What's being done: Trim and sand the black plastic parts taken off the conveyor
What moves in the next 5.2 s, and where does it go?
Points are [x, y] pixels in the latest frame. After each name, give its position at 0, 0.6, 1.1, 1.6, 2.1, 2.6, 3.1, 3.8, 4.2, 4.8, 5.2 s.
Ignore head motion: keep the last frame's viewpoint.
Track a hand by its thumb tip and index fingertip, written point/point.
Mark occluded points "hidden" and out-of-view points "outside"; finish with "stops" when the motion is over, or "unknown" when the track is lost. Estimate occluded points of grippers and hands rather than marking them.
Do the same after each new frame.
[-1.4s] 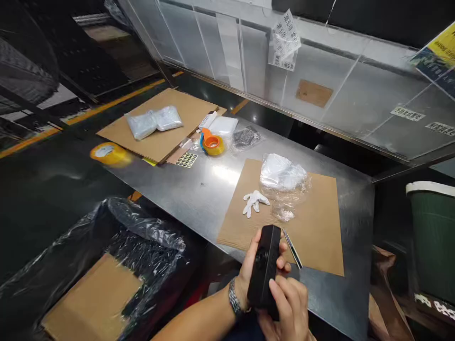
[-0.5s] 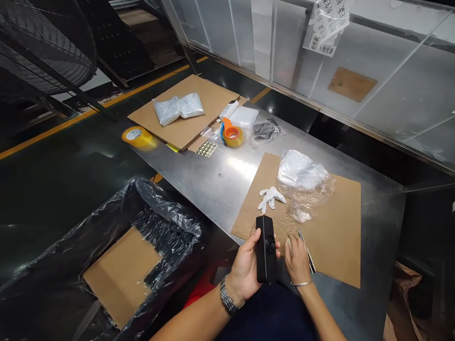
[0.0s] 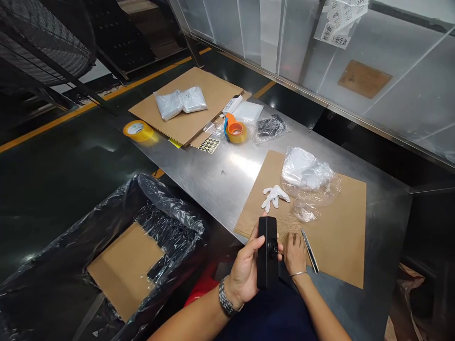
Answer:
black rectangular plastic shell: [267, 252] [287, 298] [282, 331] [283, 305] [283, 284] [276, 270] [286, 314] [284, 270] [281, 277] [276, 263] [273, 255]
beige sanding pad: hidden [327, 284] outside [321, 317] [301, 318] [295, 322] [285, 285] [278, 309] [281, 332] [284, 300] [289, 254]
left hand: [266, 237]/[266, 218] [291, 321]/[307, 282] outside unknown
right hand: [290, 245]/[290, 233] [325, 297]/[318, 263] outside/[302, 336] [325, 337]/[311, 292] [309, 340]/[307, 303] outside/[299, 305] [299, 296]/[291, 273] [293, 324]/[282, 297] outside/[286, 317] [289, 317]/[281, 292] [291, 260]/[290, 247]

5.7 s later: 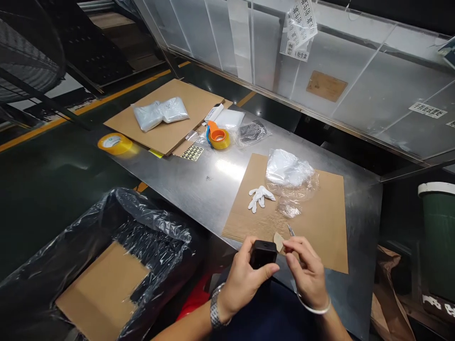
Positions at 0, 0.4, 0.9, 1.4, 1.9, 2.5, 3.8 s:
black rectangular plastic shell: [263, 260] [271, 283] [268, 287] [263, 270] [257, 259] [251, 253] [246, 250]
slim utility knife: [292, 233] [292, 233] [292, 233] [293, 237] [294, 239] [304, 241] [272, 290]
left hand: [276, 267]/[267, 251] [278, 259]/[285, 255] [270, 249]/[284, 251] [262, 234]/[276, 236] [253, 228]/[268, 227] [244, 223]/[258, 220] [233, 222]/[245, 211]
right hand: [285, 252]/[281, 241] [288, 266]/[283, 251] [289, 263]/[289, 258] [286, 240]/[286, 243] [292, 241]/[293, 238] [302, 244]/[301, 240] [278, 301]/[280, 276]

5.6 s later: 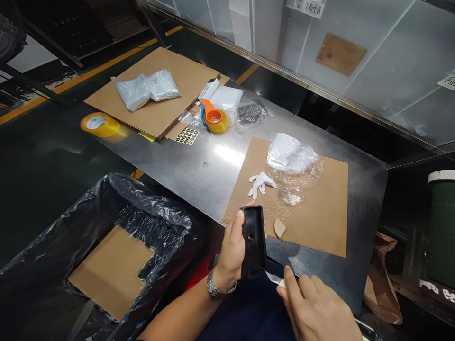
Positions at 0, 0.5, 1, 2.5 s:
slim utility knife: [279, 281] [285, 276] [280, 273] [293, 274]
right hand: [286, 287]/[288, 269] [292, 284]/[294, 286] [288, 275]/[296, 288] [288, 250]/[282, 275]

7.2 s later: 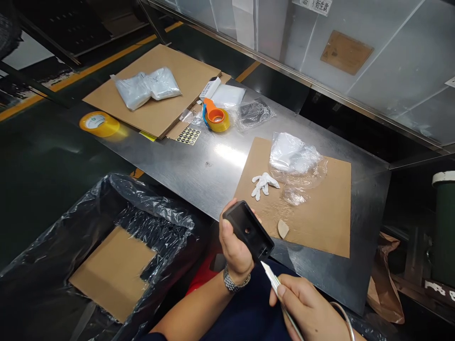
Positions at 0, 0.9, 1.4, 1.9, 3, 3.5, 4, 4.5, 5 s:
black rectangular plastic shell: [249, 232] [237, 235] [237, 235] [250, 231] [272, 248] [271, 243] [268, 241] [277, 257] [272, 282]
slim utility knife: [279, 292] [270, 280] [269, 277] [283, 264] [291, 287] [314, 257] [307, 232] stops
left hand: [224, 221]/[234, 202] [206, 236]/[217, 210] [207, 235]/[217, 210] [229, 211]/[245, 203] [263, 215]/[281, 234] [266, 214]/[284, 229] [262, 210]/[280, 215] [272, 220]/[286, 215] [279, 232]/[293, 250]
right hand: [273, 281]/[271, 306] [285, 295]/[277, 275] [283, 293]/[276, 273] [291, 275]/[287, 271] [275, 284]/[273, 289] [295, 256]/[297, 265] [304, 232]/[304, 229] [284, 245]/[293, 219] [270, 275]/[267, 232]

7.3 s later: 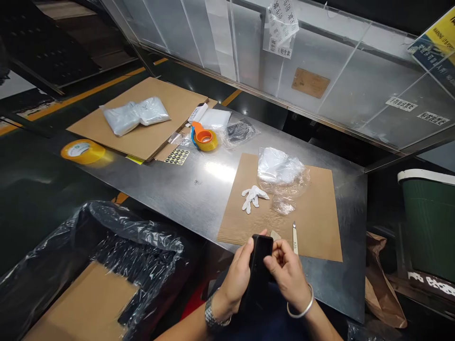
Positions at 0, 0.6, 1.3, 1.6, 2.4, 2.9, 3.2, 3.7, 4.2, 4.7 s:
black rectangular plastic shell: [257, 270] [246, 264] [253, 241] [260, 220] [258, 220] [258, 220] [258, 220] [258, 220] [258, 220] [259, 225]
small clear plastic bag: hidden hidden hidden hidden [283, 185] [274, 202] [262, 223] [261, 221] [248, 213] [242, 219]
left hand: [256, 240]/[266, 233] [252, 233]/[271, 250] [260, 226]/[263, 226] [260, 215]/[259, 210] [266, 203]/[266, 199] [266, 200]/[269, 200] [258, 213]/[262, 213] [256, 224]/[255, 233] [236, 213]/[243, 206] [232, 219]/[234, 221]
right hand: [268, 251]/[270, 259] [266, 238]/[264, 233] [272, 213]/[270, 221] [282, 182]/[284, 181] [284, 177]/[286, 177] [268, 216]/[266, 208] [276, 210]/[275, 217] [257, 229]/[260, 234] [267, 218]/[264, 218] [263, 234]/[264, 238]

